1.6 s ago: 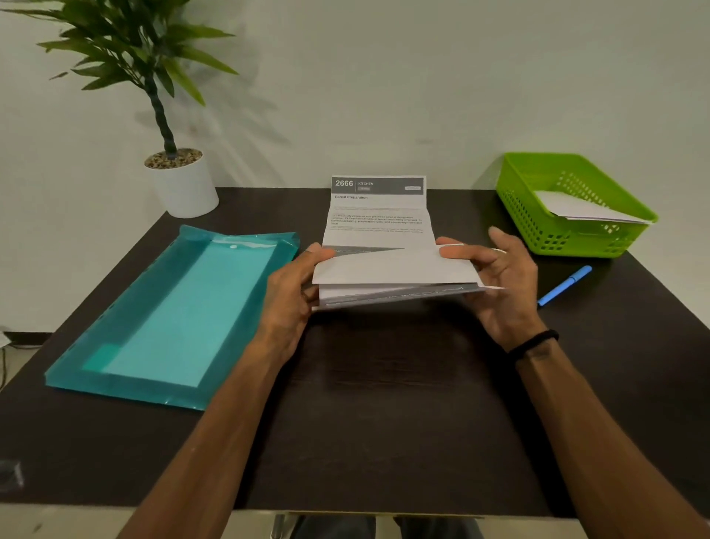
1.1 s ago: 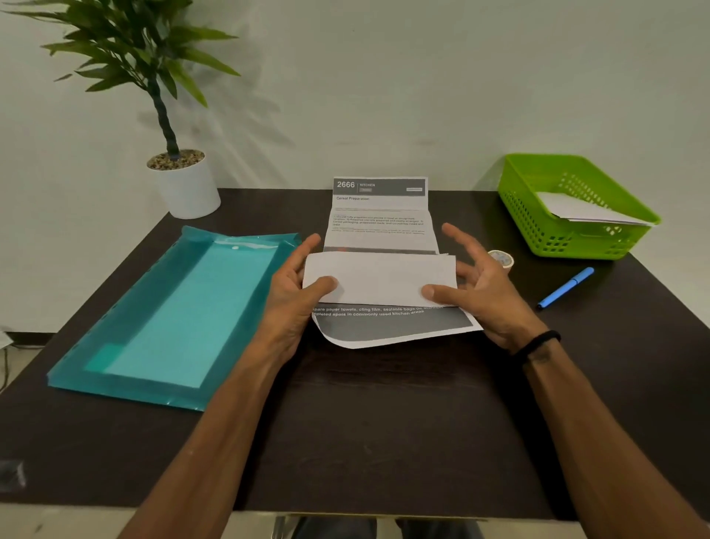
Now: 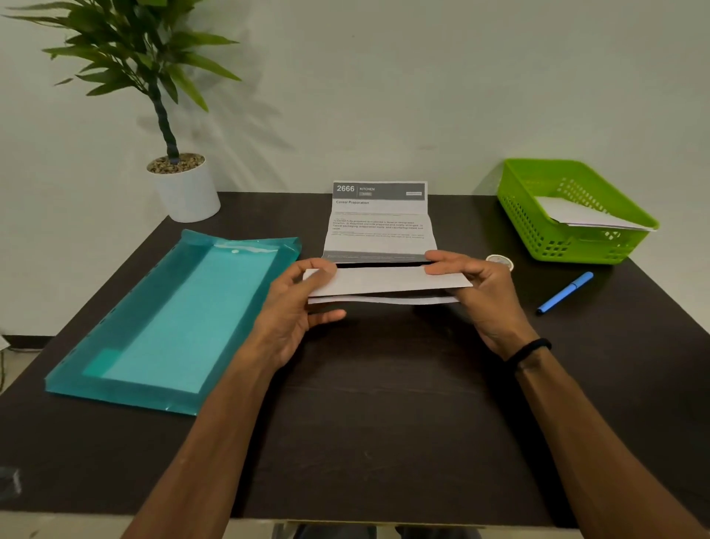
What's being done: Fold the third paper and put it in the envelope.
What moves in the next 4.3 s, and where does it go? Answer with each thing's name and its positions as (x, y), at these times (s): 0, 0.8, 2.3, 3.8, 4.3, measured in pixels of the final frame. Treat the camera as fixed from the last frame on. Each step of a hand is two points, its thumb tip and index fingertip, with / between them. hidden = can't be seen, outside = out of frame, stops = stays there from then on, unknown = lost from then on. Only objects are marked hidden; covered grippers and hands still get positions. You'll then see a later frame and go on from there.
white printed paper sheet: (386, 283) (385, 282) (388, 306) (376, 305) (394, 306)
left hand: (330, 265)/(331, 265) (352, 282)/(339, 258) (329, 281)/(319, 270) (322, 291)/(305, 271) (222, 260)/(217, 243)
right hand: (433, 282)/(429, 268) (426, 276)/(423, 267) (429, 278)/(439, 282) (404, 308)/(416, 285) (262, 272)/(268, 281)

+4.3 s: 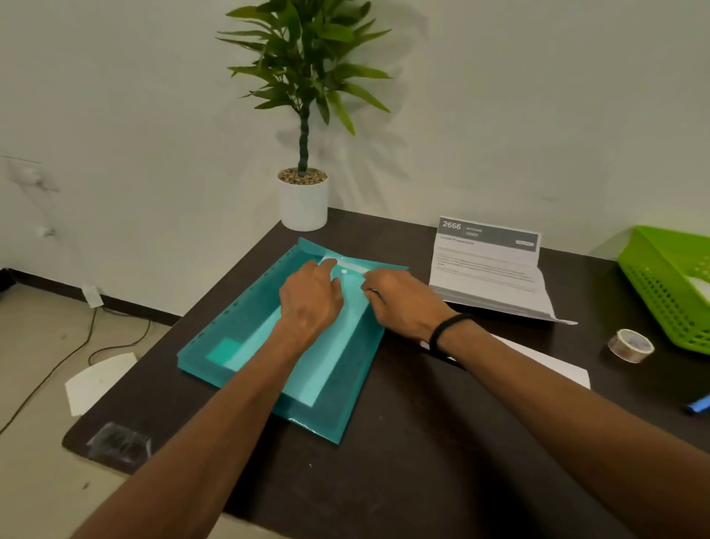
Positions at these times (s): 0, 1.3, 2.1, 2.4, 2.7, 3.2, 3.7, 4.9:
long white envelope: (319, 339) (342, 242) (492, 264) (501, 299) (532, 390) (558, 440) (558, 439) (512, 441)
left hand: (336, 275)/(330, 257) (322, 255)/(312, 239) (470, 301)/(473, 229) (511, 257)/(504, 265) (515, 308)/(512, 289) (470, 308)/(476, 297) (475, 333)/(481, 304) (463, 293)/(456, 295)
right hand: (375, 294)/(377, 305) (409, 196)/(398, 191) (575, 267)/(582, 254) (667, 238)/(652, 213) (579, 292)/(593, 263) (547, 322)/(556, 315) (550, 326)/(548, 320) (531, 343)/(537, 311)

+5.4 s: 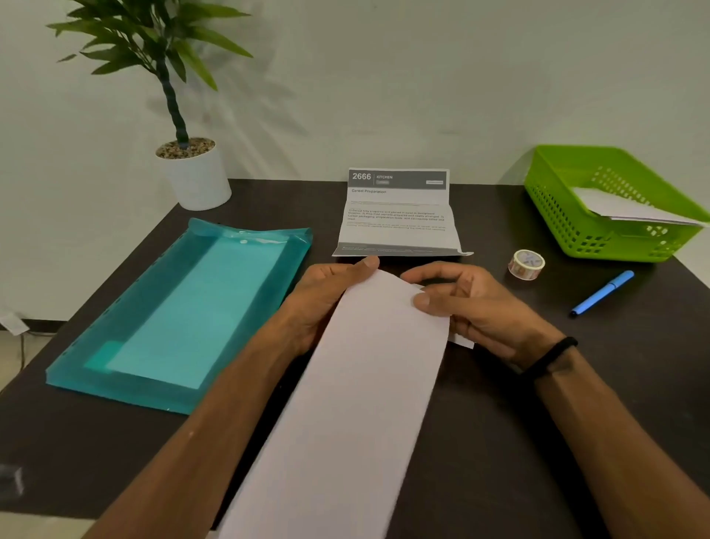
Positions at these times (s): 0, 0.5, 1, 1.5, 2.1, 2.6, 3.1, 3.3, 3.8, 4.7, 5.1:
white printed paper sheet: (463, 340) (463, 340) (463, 340) (463, 340) (463, 340) (406, 310) (411, 285) (438, 253) (443, 219) (466, 224) (457, 232)
long white envelope: (357, 395) (314, 311) (333, 293) (340, 294) (341, 274) (276, 258) (251, 250) (235, 247) (254, 238) (324, 242) (330, 262)
left hand: (379, 262)/(379, 282) (306, 284)/(311, 260) (308, 237)/(322, 239) (334, 273)/(342, 231) (365, 322)/(383, 225) (304, 299)/(304, 206) (274, 294)/(270, 198) (265, 292)/(255, 196) (287, 287)/(276, 190) (360, 284)/(353, 192) (362, 298)/(360, 210)
right hand: (419, 302)/(406, 279) (440, 273)/(438, 254) (439, 275)/(424, 253) (420, 288)/(413, 279) (414, 290)/(413, 279) (433, 329)/(445, 299) (454, 292)/(454, 274) (480, 256)/(479, 239) (485, 244)/(493, 224) (498, 243)/(520, 228) (488, 242)/(505, 231)

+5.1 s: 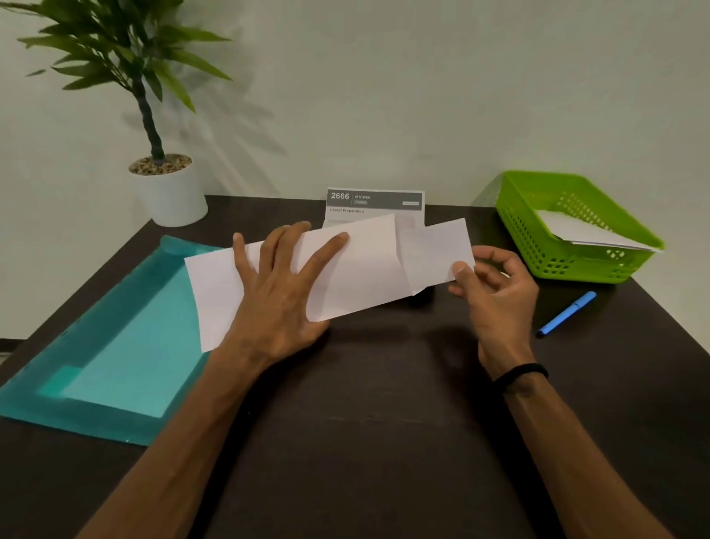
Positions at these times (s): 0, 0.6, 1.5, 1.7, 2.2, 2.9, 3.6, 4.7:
long white envelope: (304, 282) (310, 286) (326, 299) (325, 300) (339, 302) (368, 339) (393, 413) (381, 421)
left hand: (336, 319)/(334, 232) (356, 320)/(340, 234) (375, 327)/(359, 246) (373, 327)/(358, 247) (395, 341)/(360, 251) (362, 304)/(344, 276) (364, 306)/(358, 283) (366, 306)/(355, 288)
right hand: (458, 264)/(475, 254) (428, 270)/(432, 263) (401, 284)/(394, 271) (395, 288)/(393, 274) (414, 280)/(452, 225) (432, 278)/(460, 250) (390, 308)/(401, 285) (376, 317)/(388, 291)

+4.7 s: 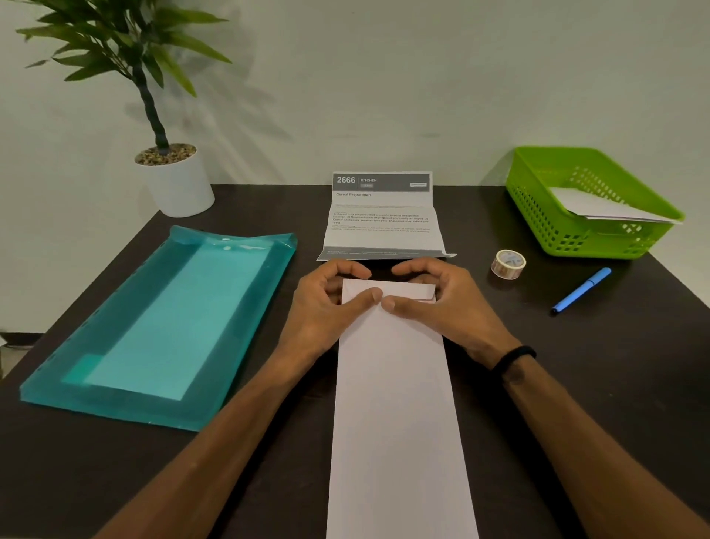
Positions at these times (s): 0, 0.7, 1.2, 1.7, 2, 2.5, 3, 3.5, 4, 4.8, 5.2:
long white envelope: (395, 400) (406, 388) (405, 397) (411, 391) (417, 390) (419, 400) (419, 398) (389, 337) (392, 249) (391, 342) (388, 345)
left hand: (377, 288)/(365, 270) (356, 277)/(344, 253) (377, 289)/(364, 256) (364, 283)/(356, 255) (354, 279)/(357, 257) (374, 285)/(374, 263) (351, 274)/(371, 257) (290, 251)/(296, 236) (292, 251)/(287, 242) (382, 339)/(381, 299) (383, 347)/(374, 297)
right hand: (388, 298)/(398, 273) (413, 285)/(422, 258) (400, 291)/(413, 257) (418, 284)/(422, 259) (437, 278)/(425, 257) (392, 290)/(402, 270) (429, 274)/(415, 251) (398, 321)/(395, 294) (430, 234)/(424, 230) (385, 371)/(386, 357) (404, 345)/(416, 299)

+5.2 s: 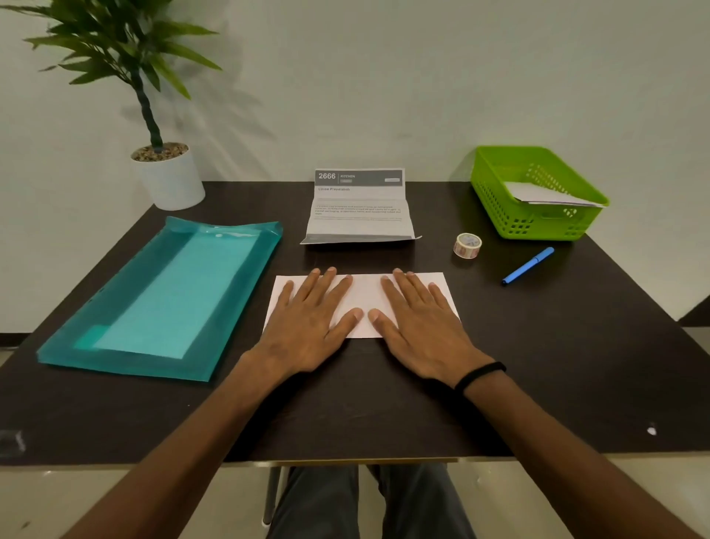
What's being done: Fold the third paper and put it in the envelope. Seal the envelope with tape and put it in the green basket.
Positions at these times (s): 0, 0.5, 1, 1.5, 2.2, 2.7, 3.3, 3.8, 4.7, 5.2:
small tape roll: (467, 246) (467, 246) (462, 235) (373, 240) (382, 241) (380, 240) (387, 237) (386, 240) (387, 250) (399, 253)
left hand: (357, 311)/(350, 272) (340, 317)/(322, 270) (376, 259)/(373, 241) (374, 239)/(363, 214) (372, 239)/(369, 225) (367, 237)/(366, 236) (373, 239)/(368, 227) (371, 242)/(366, 233) (361, 245)/(362, 244) (361, 250)/(360, 250)
right hand: (374, 309)/(386, 273) (425, 282)/(435, 256) (452, 239)/(460, 241) (378, 258)/(375, 245) (388, 260)/(385, 248) (386, 258)/(386, 243) (380, 250)/(383, 251) (379, 255)/(384, 251) (388, 249)/(391, 253) (388, 255)/(403, 259)

